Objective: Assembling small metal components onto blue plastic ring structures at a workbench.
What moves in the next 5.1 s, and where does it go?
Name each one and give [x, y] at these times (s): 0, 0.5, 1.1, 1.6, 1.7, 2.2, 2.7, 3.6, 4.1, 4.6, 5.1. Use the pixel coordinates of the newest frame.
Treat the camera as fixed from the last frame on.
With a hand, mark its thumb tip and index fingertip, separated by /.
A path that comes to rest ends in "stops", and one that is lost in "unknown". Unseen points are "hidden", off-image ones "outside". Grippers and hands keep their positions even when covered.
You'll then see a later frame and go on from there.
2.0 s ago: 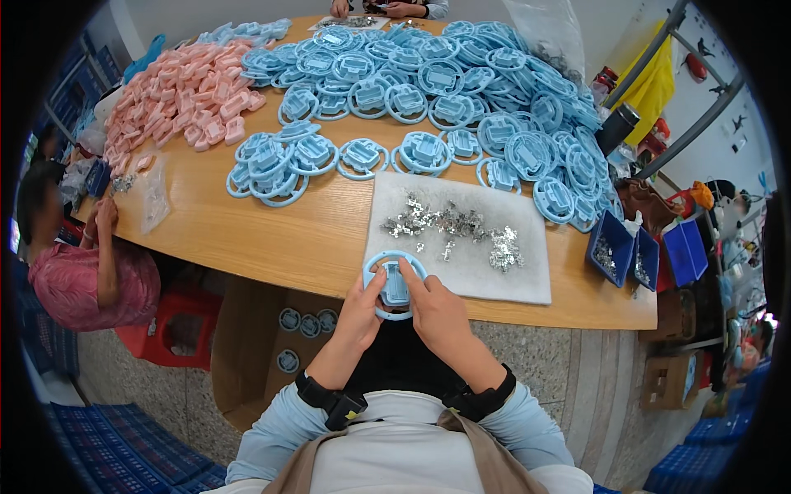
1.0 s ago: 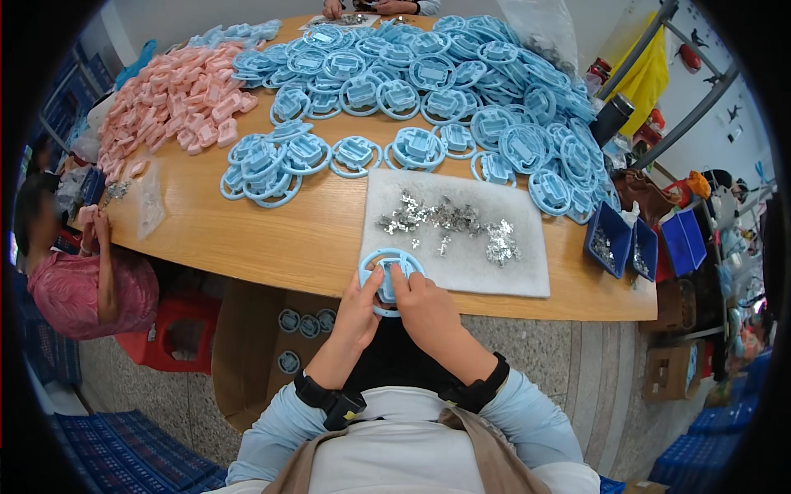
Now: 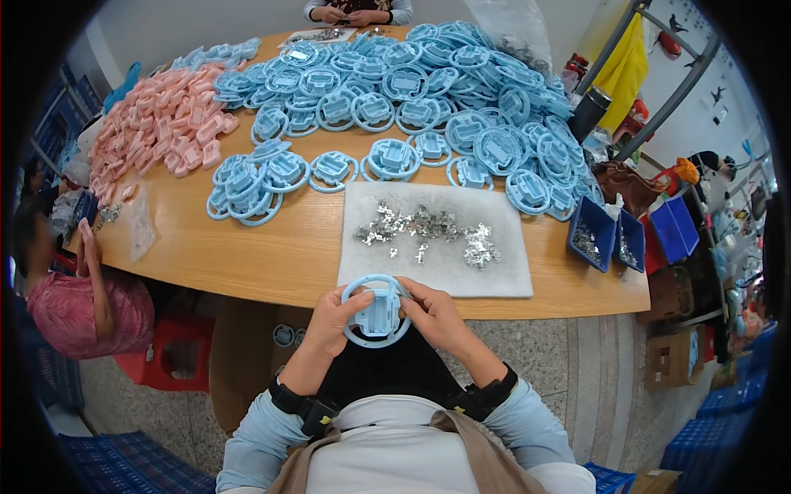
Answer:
blue plastic ring: [376, 310] [359, 293] [368, 294] [374, 302] [373, 303] [367, 308] [266, 346] [268, 381] stops
blue plastic ring: [240, 175] [240, 175] [240, 175] [240, 175] [240, 175] [240, 175] [240, 175] [217, 194] [331, 267] [368, 275] [384, 287]
thin metal tool: hidden [393, 249] [387, 264] [380, 279] [381, 280] [392, 263] [408, 263] [431, 261] [422, 261] [412, 261] [400, 261]
left hand: [366, 292]/[372, 290] [346, 277]/[353, 276] [359, 274]/[365, 274] [365, 280]/[370, 279] [364, 283]/[369, 281] [354, 292]/[362, 287] [257, 337]/[260, 330] [213, 193]/[202, 190] [313, 254]/[320, 240] [361, 280]/[358, 254] [381, 282]/[384, 267]
right hand: [402, 302]/[392, 282] [399, 255]/[398, 250] [387, 290]/[381, 280] [387, 291]/[384, 276] [383, 295]/[381, 282] [373, 295]/[376, 275] [298, 336]/[295, 305] [429, 266]/[431, 260] [414, 266]/[417, 260] [416, 272]/[416, 260] [402, 268]/[396, 258]

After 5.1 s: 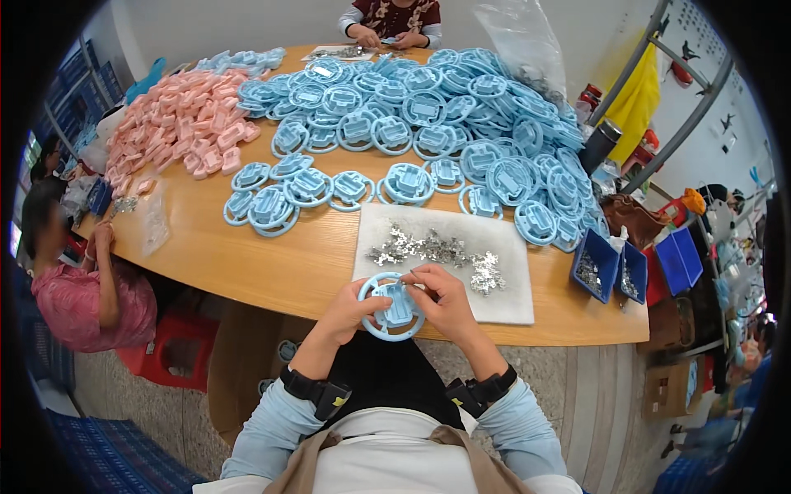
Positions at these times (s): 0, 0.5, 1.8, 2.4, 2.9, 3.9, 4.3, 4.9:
thin metal tool: [409, 283] hidden hidden hidden [479, 262] [421, 299] [406, 274] hidden
left hand: [389, 301]/[393, 287] [389, 296]/[394, 292] [384, 301]/[385, 293] [376, 306]/[381, 296] [374, 294]/[379, 292] [377, 304]/[378, 292] [386, 300]/[389, 287] [379, 295]/[388, 289]
right hand: [411, 289]/[405, 280] [403, 299]/[397, 286] [404, 319]/[396, 297] [410, 307]/[408, 287] [478, 268]/[481, 268] [435, 302]/[428, 294] [398, 293]/[400, 289] [394, 302]/[390, 293]

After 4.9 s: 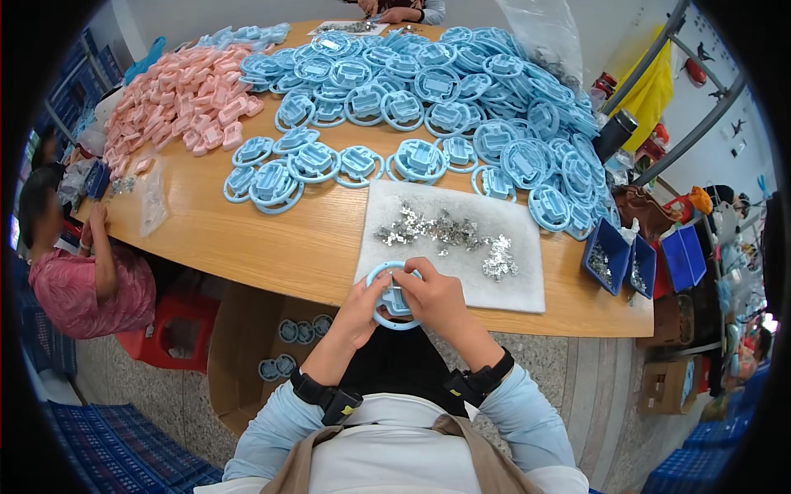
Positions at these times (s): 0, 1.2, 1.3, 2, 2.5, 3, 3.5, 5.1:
blue plastic ring: [397, 295] [395, 292] [396, 292] [399, 299] [391, 292] [389, 287] [393, 293] [379, 302]
left hand: [387, 277]/[396, 270] [385, 275]/[393, 271] [385, 276]/[393, 272] [390, 284]/[399, 288] [386, 275]/[388, 274] [384, 270]/[388, 271] [387, 270]/[393, 273] [372, 280]/[376, 279]
right hand: [402, 285]/[399, 275] [413, 305]/[405, 281] [411, 306]/[405, 281] [428, 292]/[424, 271] [450, 256]/[453, 259] [446, 257]/[449, 255] [410, 290]/[413, 282] [393, 297]/[391, 290]

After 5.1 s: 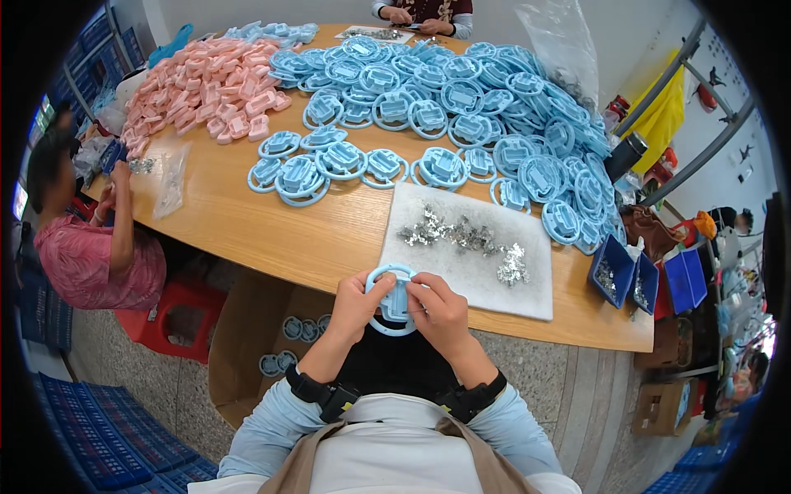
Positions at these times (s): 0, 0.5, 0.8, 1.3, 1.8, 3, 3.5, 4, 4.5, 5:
blue plastic ring: [395, 300] [397, 302] [397, 303] [390, 304] [323, 332] [282, 341] stops
blue plastic ring: [279, 144] [279, 144] [279, 144] [279, 144] [279, 144] [288, 174] [273, 172] [278, 201] [346, 279] [391, 292]
thin metal tool: hidden hidden hidden [415, 271] hidden [419, 268] [473, 261] [444, 229] [435, 271] [407, 266]
left hand: [393, 277]/[395, 277] [393, 278]/[397, 279] [393, 279]/[398, 279] [382, 283]/[386, 280] [308, 316]/[318, 314] [288, 165]/[266, 165] [273, 166]/[267, 167] [279, 210]/[271, 192] [345, 280]/[340, 266] [381, 272]/[390, 273]
right hand: [412, 295]/[412, 287] [410, 293]/[410, 285] [408, 297]/[410, 279] [399, 290]/[403, 268] [324, 329]/[322, 297] [422, 273]/[414, 264] [475, 267]/[471, 260] [446, 245]/[449, 240] [445, 279]/[442, 270] [414, 273]/[411, 266]

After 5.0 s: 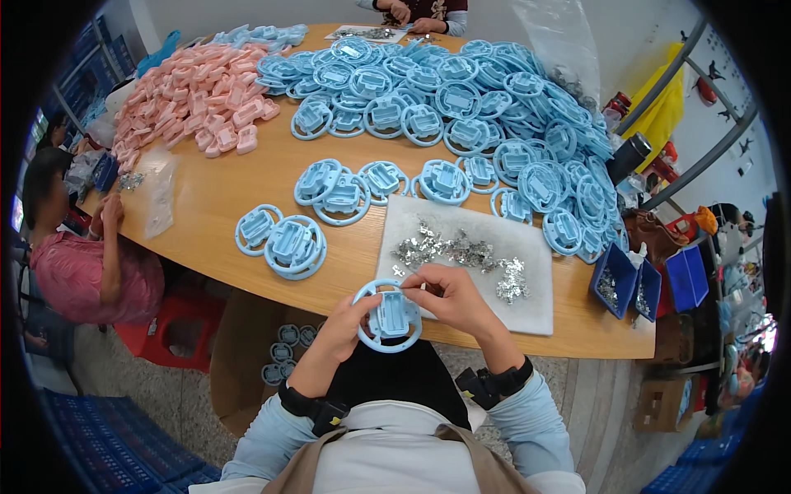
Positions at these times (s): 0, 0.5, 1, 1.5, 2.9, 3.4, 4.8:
blue plastic ring: [387, 316] [396, 326] [397, 325] [405, 321] [414, 313] [421, 314] [420, 314]
thin metal tool: [403, 289] [397, 296] [405, 291] [432, 276] [482, 282] [462, 292] [433, 291]
left hand: [377, 293]/[386, 293] [384, 301]/[394, 304] [392, 303]/[400, 301] [400, 312]/[404, 301] [396, 304]/[396, 296] [407, 304]/[409, 298] [412, 306]/[410, 292]
right hand: [411, 296]/[407, 289] [407, 307]/[401, 302] [408, 311]/[402, 300] [414, 305]/[418, 288] [482, 286]/[480, 284] [471, 299]/[465, 292] [433, 295]/[432, 290]

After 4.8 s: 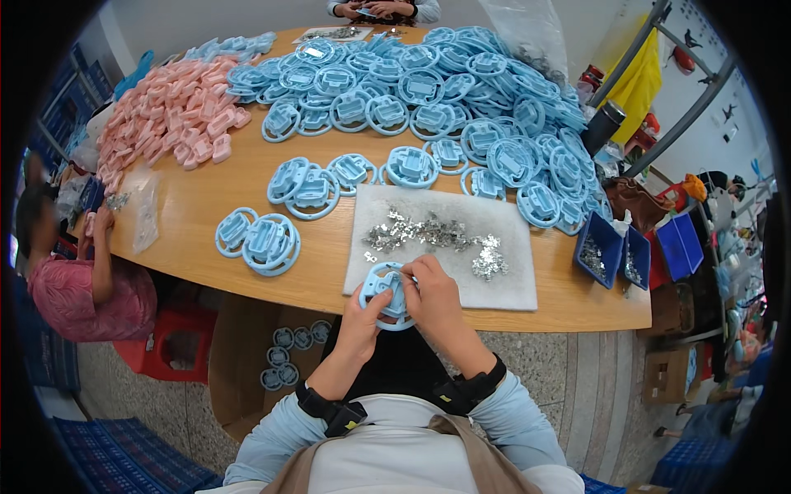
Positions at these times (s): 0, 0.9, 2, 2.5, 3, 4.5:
thin metal tool: [407, 274] hidden hidden hidden [429, 250] [403, 278]
left hand: [388, 292]/[386, 278] [384, 287]/[384, 279] [387, 291]/[385, 281] [382, 296]/[395, 293] [374, 290]/[379, 286] [381, 275]/[383, 264]
right hand: [407, 279]/[406, 273] [415, 307]/[402, 284] [403, 312]/[398, 284] [421, 295]/[416, 275] [423, 259]/[422, 253] [407, 291]/[406, 281]

